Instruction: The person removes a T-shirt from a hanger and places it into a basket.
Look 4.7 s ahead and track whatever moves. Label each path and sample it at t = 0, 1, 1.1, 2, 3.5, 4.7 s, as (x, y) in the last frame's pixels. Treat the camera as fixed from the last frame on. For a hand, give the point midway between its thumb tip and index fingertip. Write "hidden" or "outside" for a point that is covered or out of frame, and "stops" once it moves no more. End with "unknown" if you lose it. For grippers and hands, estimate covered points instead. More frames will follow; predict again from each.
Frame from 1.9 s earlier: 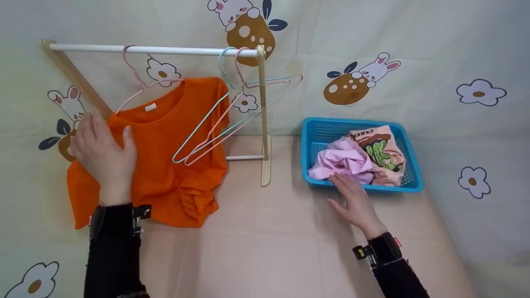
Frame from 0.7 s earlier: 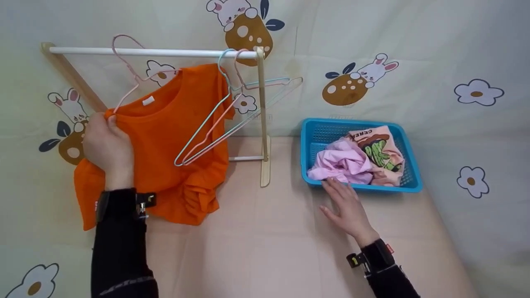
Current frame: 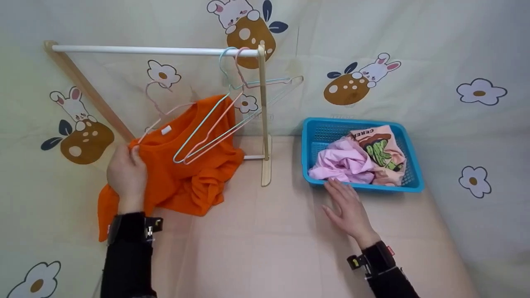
orange T-shirt: (172, 164) (200, 180) (200, 181) (207, 182) (240, 195) (245, 195)
light pink hanger: (164, 117) (200, 166) (202, 168) (215, 174) (249, 181) (263, 182)
left hand: (130, 150) (175, 193) (179, 194) (185, 198) (214, 196) (219, 197)
right hand: (321, 198) (320, 199) (320, 199) (311, 198) (296, 179) (329, 173)

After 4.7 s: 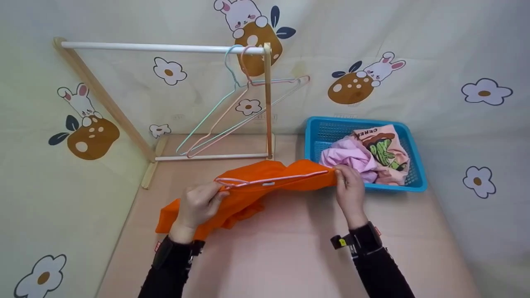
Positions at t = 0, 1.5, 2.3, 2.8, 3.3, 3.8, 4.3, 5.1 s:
orange T-shirt: (248, 192) (256, 200) (258, 201) (254, 203) stops
light pink hanger: (267, 180) (274, 183) (321, 170) (311, 174) (293, 180) (287, 180) (241, 165) (153, 135)
left hand: (224, 194) (242, 189) (221, 188) (228, 183) (240, 185) (228, 189) (187, 184) (119, 184)
right hand: (332, 171) (333, 188) (381, 183) (371, 185) (351, 185) (344, 185) (340, 179) (316, 195)

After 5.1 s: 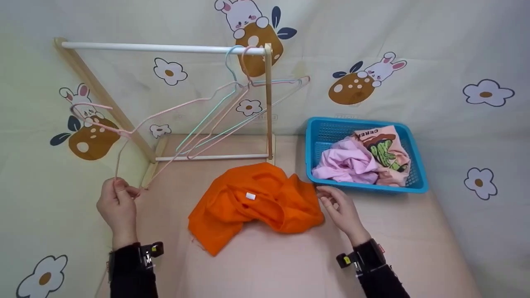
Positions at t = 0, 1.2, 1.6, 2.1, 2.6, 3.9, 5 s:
orange T-shirt: (253, 203) (253, 203) (251, 203) (251, 203) (253, 206) (329, 155) (356, 144)
light pink hanger: (153, 135) (192, 99) (204, 94) (210, 100) stops
left hand: (120, 184) (141, 137) (151, 127) (158, 132) (151, 143) (192, 194) (224, 206)
right hand: (316, 196) (274, 208) (258, 219) (259, 223) (274, 218) (379, 110) (334, 151)

